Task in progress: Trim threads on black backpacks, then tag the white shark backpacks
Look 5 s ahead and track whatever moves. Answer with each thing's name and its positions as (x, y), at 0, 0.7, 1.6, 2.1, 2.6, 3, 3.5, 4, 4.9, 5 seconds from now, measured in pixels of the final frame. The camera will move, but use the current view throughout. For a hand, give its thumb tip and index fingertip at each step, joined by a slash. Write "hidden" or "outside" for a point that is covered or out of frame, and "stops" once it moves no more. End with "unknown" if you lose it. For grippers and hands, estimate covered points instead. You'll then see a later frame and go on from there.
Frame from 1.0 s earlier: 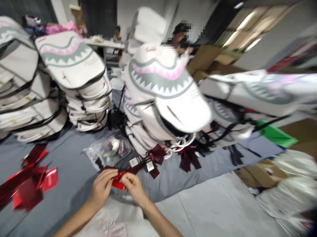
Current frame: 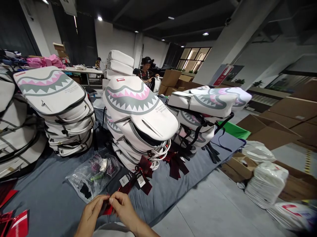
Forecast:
red hang tag set: (107, 207) (106, 202) (119, 192) (134, 203) (121, 188) (108, 195) (105, 192) (109, 213) (118, 189) (119, 196)
left hand: (105, 200)/(110, 199) (105, 199)/(105, 202) (104, 196)/(108, 193) (137, 184)/(137, 177) (115, 178)/(115, 178) (107, 177)/(108, 175) (100, 176)/(100, 172) (107, 195)/(112, 188) (113, 201)/(116, 196) (112, 203)/(116, 200)
right hand: (109, 197)/(110, 204) (107, 200)/(107, 195) (116, 206)/(118, 210) (137, 194)/(141, 203) (130, 185)/(134, 194) (120, 194)/(121, 201) (119, 197)/(123, 203) (110, 200)/(113, 205) (117, 188)/(117, 195) (118, 188)/(118, 197)

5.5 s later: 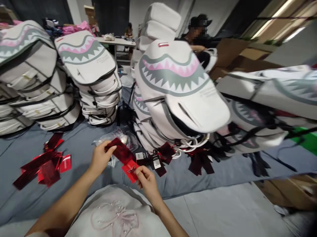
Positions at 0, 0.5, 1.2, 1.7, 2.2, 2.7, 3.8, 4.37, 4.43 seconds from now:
red hang tag set: (124, 158) (122, 169) (124, 172) (127, 171) (126, 171) (127, 178) (99, 192) (100, 191) (101, 189)
left hand: (115, 147)/(115, 146) (121, 157)/(126, 154) (124, 158)/(128, 153) (130, 162)/(131, 165) (122, 159)/(122, 162) (121, 163)/(122, 166) (68, 175)/(76, 165) (73, 156)/(77, 150) (82, 151)/(84, 144)
right hand: (134, 170)/(135, 175) (126, 168)/(127, 174) (132, 166)/(133, 172) (127, 166)/(130, 171) (128, 173)/(129, 173) (127, 177)/(129, 163) (101, 171)/(101, 176) (107, 171)/(106, 172) (107, 169)/(105, 171)

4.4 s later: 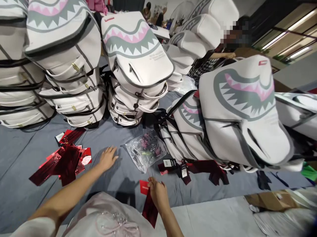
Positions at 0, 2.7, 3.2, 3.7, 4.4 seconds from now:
red hang tag set: (149, 203) hidden hidden (159, 215) (132, 207)
stack of white shark backpacks: (136, 68) (136, 68) (142, 84) (151, 108) (151, 108)

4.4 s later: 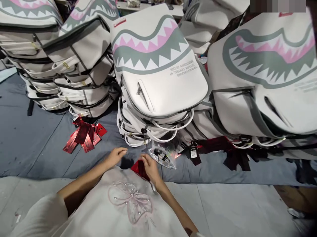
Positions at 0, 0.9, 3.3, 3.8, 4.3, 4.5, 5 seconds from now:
red hang tag set: (139, 169) (105, 148) (108, 158) (108, 159) (106, 157) stops
left hand: (126, 152)/(128, 151) (107, 135)/(109, 134) (123, 148)/(121, 148) (115, 150)/(116, 147) (121, 156)/(121, 158) (123, 154)/(122, 155) (124, 156)/(123, 157)
right hand: (142, 156)/(138, 156) (126, 145)/(130, 144) unknown

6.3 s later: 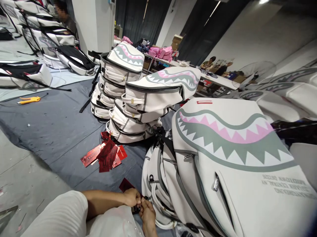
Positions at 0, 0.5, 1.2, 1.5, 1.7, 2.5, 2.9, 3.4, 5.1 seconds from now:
red hang tag set: (128, 189) (128, 188) (126, 187) (124, 185) (128, 186) (129, 184) (127, 180) (127, 179) hidden
left hand: (143, 203)/(140, 205) (143, 202)/(140, 203) (141, 205)/(137, 204) (139, 205)/(136, 203) (137, 201)/(135, 205) (137, 200)/(136, 204) (137, 198)/(136, 200) (139, 198)/(136, 200) (143, 204)/(140, 199)

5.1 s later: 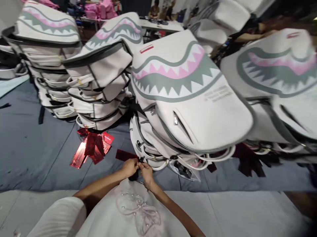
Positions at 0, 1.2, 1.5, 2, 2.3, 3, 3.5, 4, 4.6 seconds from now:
bunch of red hang tags: (92, 147) (97, 146) (87, 149) (45, 190) (91, 160) (97, 154) (98, 155) (97, 158) (98, 158)
left hand: (142, 165)/(138, 163) (90, 129)/(89, 131) (77, 137)/(78, 138) (66, 154)/(64, 155) (115, 154)/(113, 154) (104, 155)/(103, 156) (110, 154)/(112, 153) (109, 147)/(108, 150) (112, 151)/(111, 154)
right hand: (139, 160)/(141, 167) (136, 164)/(138, 166) (138, 166)/(139, 168) (132, 173)/(134, 175) (131, 168)/(133, 171) (110, 153)/(110, 156) (108, 154)/(108, 157) (105, 160)/(106, 164) (105, 162)/(107, 166)

